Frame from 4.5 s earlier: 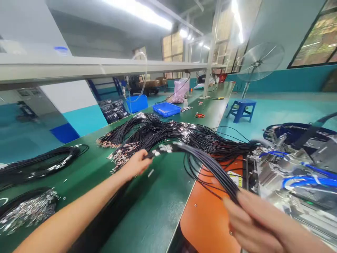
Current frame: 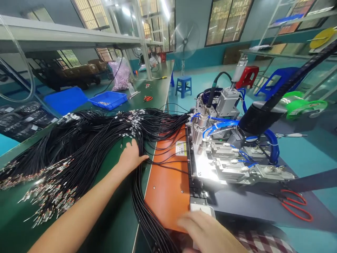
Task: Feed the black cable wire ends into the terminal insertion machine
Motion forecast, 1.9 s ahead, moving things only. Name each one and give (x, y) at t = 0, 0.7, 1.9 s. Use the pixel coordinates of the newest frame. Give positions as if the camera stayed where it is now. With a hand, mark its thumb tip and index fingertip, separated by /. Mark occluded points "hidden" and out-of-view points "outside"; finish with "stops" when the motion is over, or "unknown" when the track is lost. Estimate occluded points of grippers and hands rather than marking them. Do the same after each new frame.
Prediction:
bundle of black cables with stripped ends: (137, 142) (117, 136) (104, 131)
bundle of black cables with metal connectors: (160, 124) (160, 124) (155, 117)
left hand: (148, 155)/(143, 146) (124, 149)/(121, 148) (108, 160)/(106, 154)
right hand: (179, 231)/(171, 221) (147, 150)/(148, 150) (142, 124)/(143, 124)

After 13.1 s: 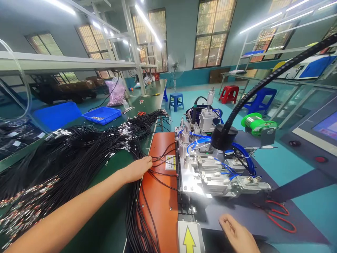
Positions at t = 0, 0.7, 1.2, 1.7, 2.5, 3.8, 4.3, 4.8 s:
bundle of black cables with stripped ends: (135, 153) (135, 153) (137, 172) (140, 172) (143, 165) (149, 169) stops
single black cable: hidden hidden hidden hidden hidden (178, 227) (198, 214) (201, 212)
left hand: (152, 172)/(154, 166) (147, 170)/(155, 169) (135, 251)/(153, 229) (145, 233)/(144, 228) (157, 177)/(160, 181) unknown
right hand: (220, 219)/(222, 226) (219, 219)/(222, 226) (239, 251)/outside (238, 252)/outside outside/(157, 240) (210, 240)/(202, 233) (218, 213)/(214, 222) (216, 212)/(216, 223)

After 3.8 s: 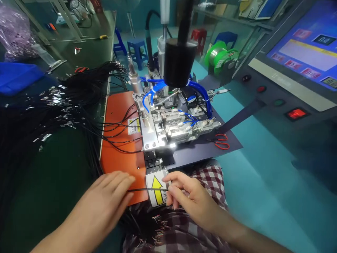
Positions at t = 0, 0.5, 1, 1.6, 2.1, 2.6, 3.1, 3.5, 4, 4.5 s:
single black cable: (138, 190) (158, 170) (161, 168) (159, 170) (161, 168) (157, 170) (160, 171) (164, 180) (159, 172) (159, 171)
right hand: (169, 186)/(163, 184) (176, 163)/(173, 170) (175, 162)/(175, 171) (174, 160)/(171, 169) (170, 164)/(171, 168) (173, 163)/(172, 168) (170, 170)/(171, 175) (178, 170)/(179, 178) (172, 165)/(171, 169) (171, 166)/(171, 172)

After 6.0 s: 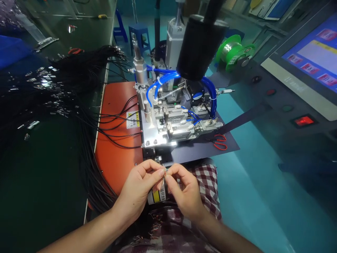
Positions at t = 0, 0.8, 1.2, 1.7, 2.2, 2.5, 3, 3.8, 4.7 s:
left hand: (166, 168)/(164, 174) (165, 168)/(162, 176) (165, 169)/(163, 173) (167, 171)/(164, 175) (167, 172)/(165, 176) (168, 172)/(164, 176) (165, 169)/(163, 175) (162, 166)/(159, 170) (160, 164)/(159, 171)
right hand: (166, 175)/(167, 182) (168, 171)/(169, 174) (167, 173)/(169, 174) (169, 173)/(170, 176) (169, 173)/(170, 175) (173, 171)/(173, 174) (167, 176)/(169, 176) (161, 175)/(161, 178) (163, 171)/(162, 175)

